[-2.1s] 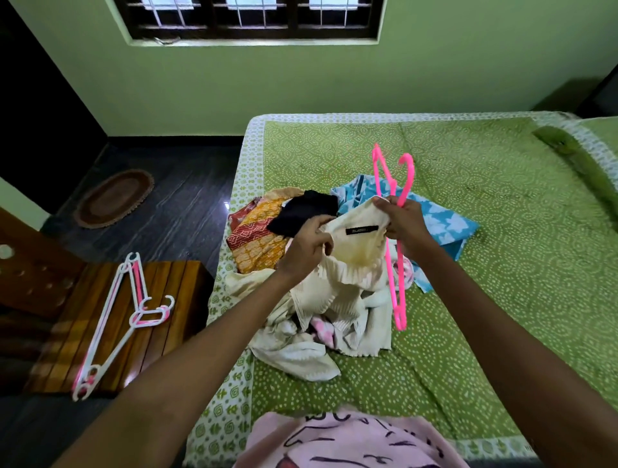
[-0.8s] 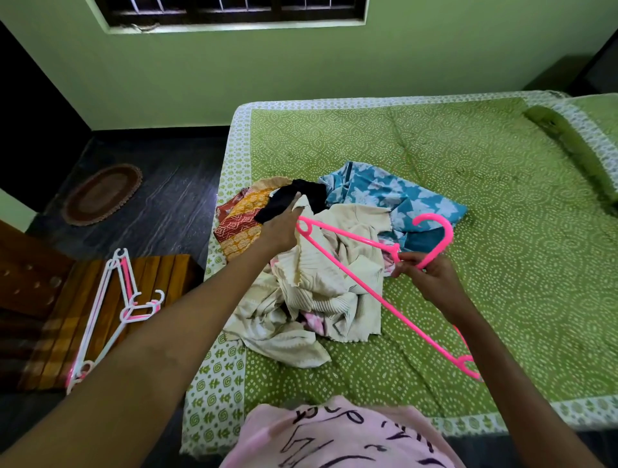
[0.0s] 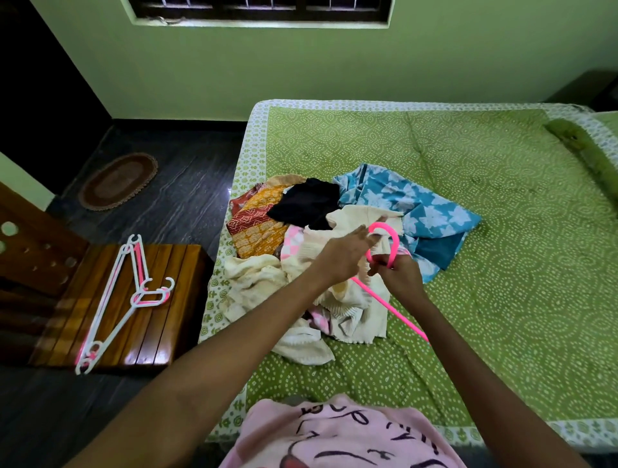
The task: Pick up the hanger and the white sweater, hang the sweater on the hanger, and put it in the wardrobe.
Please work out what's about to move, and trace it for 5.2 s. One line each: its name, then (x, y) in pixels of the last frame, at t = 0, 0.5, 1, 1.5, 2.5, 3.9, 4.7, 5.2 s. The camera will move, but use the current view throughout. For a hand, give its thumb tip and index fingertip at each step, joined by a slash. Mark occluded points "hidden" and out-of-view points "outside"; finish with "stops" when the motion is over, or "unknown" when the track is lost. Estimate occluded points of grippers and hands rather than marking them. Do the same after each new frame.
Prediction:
pink plastic hanger: (375, 275) (398, 258) (337, 231) (328, 228) (293, 236) (313, 221) (366, 184) (394, 175)
white ribbed sweater: (333, 280) (342, 267) (310, 276) (302, 281) (300, 282) (321, 266) (354, 247) (369, 252)
left hand: (356, 251)/(384, 231) (363, 235)/(364, 221) (323, 205)/(297, 226) (315, 204)/(290, 227) (272, 209)/(268, 228) (309, 214)/(279, 234) (283, 169)/(279, 163) (276, 192)/(273, 185)
right hand: (374, 265)/(367, 272) (387, 252)/(390, 257) (426, 209)/(427, 214) (313, 257)/(318, 261) (343, 266)/(336, 265) (377, 238)/(382, 223) (427, 216)/(425, 212) (460, 217)/(448, 209)

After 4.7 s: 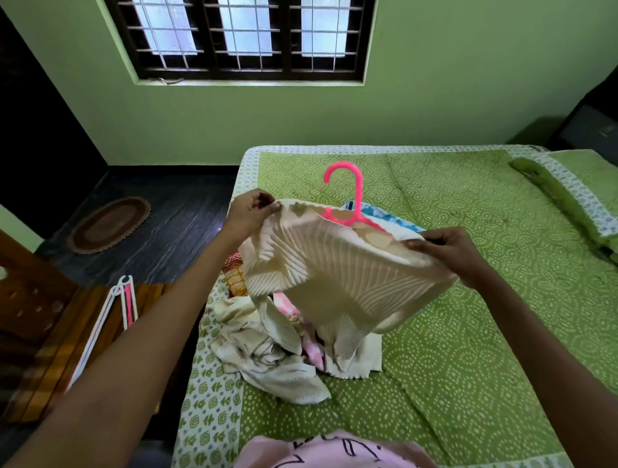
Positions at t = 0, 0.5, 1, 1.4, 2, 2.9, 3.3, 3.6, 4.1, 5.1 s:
pink plastic hanger: (350, 217) (374, 209) (390, 202) (406, 181) (403, 200) (360, 189) (326, 169) (311, 175) (293, 168) (351, 107)
white ribbed sweater: (343, 275) (357, 279) (353, 267) (370, 260) (354, 258) (352, 256) (325, 239) (324, 243) (328, 237) (343, 212)
left hand: (275, 206)/(271, 202) (269, 227)/(266, 221) (262, 198)/(260, 197) (275, 232)/(255, 220) (240, 172)/(247, 169) (314, 197)/(310, 197) (287, 183)/(285, 178) (273, 187)/(271, 189) (259, 179)/(246, 201) (274, 133)/(269, 134)
right hand: (405, 243)/(403, 240) (433, 243)/(423, 237) (454, 237)/(439, 235) (468, 221)/(458, 220) (461, 235)/(452, 244) (445, 194)/(438, 203) (433, 237)/(435, 213) (424, 222)/(421, 221) (445, 180)/(440, 172) (412, 134)/(422, 145)

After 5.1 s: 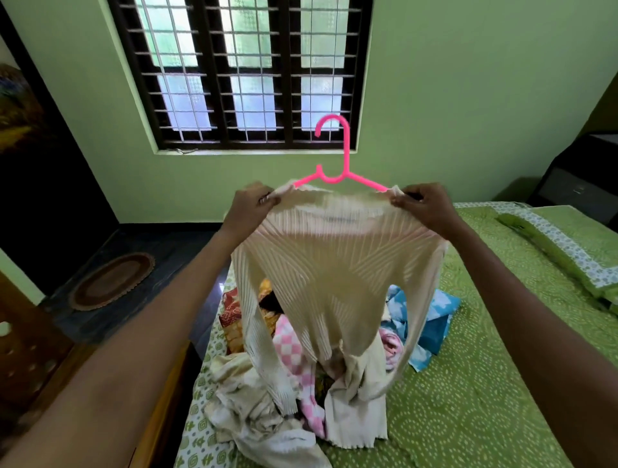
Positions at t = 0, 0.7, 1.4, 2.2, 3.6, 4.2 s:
pink plastic hanger: (340, 178) (359, 186) outside hidden hidden hidden
white ribbed sweater: (336, 265) (349, 267) (541, 366) outside hidden hidden
left hand: (275, 199)/(271, 199) (294, 208)/(289, 201) (494, 268)/(490, 262) outside unknown
right hand: (392, 199)/(402, 207) (411, 211)/(425, 221) outside unknown

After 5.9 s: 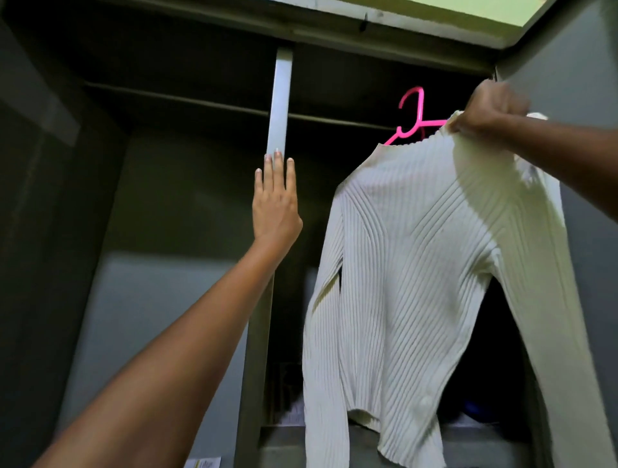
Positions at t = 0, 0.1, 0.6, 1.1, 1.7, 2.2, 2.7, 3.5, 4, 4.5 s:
pink plastic hanger: (417, 125) (413, 126) (394, 143) (393, 145) (395, 157) (402, 154) (402, 154) (402, 154) (402, 154) hidden
white ribbed sweater: (430, 270) (421, 266) (391, 259) (392, 255) (391, 263) (406, 257) (408, 256) (415, 253) (419, 261) (432, 269)
left hand: (285, 199)/(287, 152) (283, 201)/(289, 158) (295, 203)/(290, 170) (298, 205)/(283, 194) (297, 207)/(281, 196) (297, 208)/(282, 199) (294, 218)/(281, 212) (300, 220)/(285, 220) (304, 234)/(290, 232) (394, 394)/(377, 361)
right hand: (444, 131)/(463, 124) (442, 124)/(454, 118) (426, 140)/(433, 136) (426, 139)/(427, 136) (424, 151)/(428, 145) (429, 157)/(448, 134) (451, 414)/(490, 405) (385, 335)/(391, 348) (394, 372)/(402, 383) (443, 411)/(439, 409)

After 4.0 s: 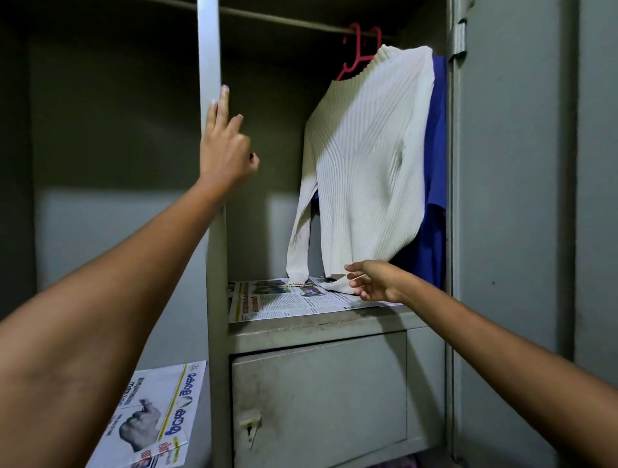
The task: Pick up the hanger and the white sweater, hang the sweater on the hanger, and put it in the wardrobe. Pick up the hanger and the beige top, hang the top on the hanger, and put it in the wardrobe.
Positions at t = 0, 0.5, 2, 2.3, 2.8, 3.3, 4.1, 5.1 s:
left hand: (254, 149)/(239, 149) (339, 281)/(326, 259) unknown
right hand: (345, 271)/(350, 278) (378, 289)/(375, 289) unknown

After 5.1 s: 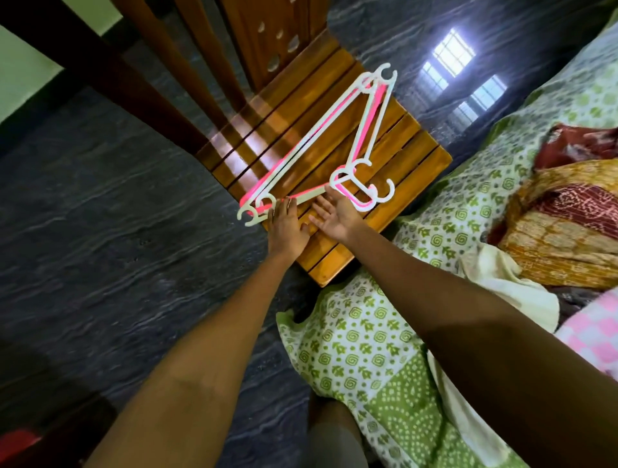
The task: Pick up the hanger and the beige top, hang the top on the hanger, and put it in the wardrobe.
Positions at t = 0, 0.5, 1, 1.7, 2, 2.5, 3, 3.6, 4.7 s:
white plastic hanger: (328, 154) (322, 159) (321, 155) (319, 157) (375, 204) (545, 426) outside outside outside
beige top: (492, 318) (492, 318) (492, 318) (492, 318) (492, 318) (492, 318) (492, 318) (473, 340) (594, 426)
left hand: (305, 221)/(291, 194) (310, 217)/(304, 191) (306, 212)/(306, 190) (318, 208)/(313, 203) (379, 254)/(369, 240) (545, 363)/(537, 344) outside (542, 383)/(528, 371) outside
right hand: (321, 187)/(317, 190) (316, 185)/(315, 190) (318, 188)/(317, 187) (323, 177)/(314, 178) (397, 239)/(391, 248) outside outside outside outside

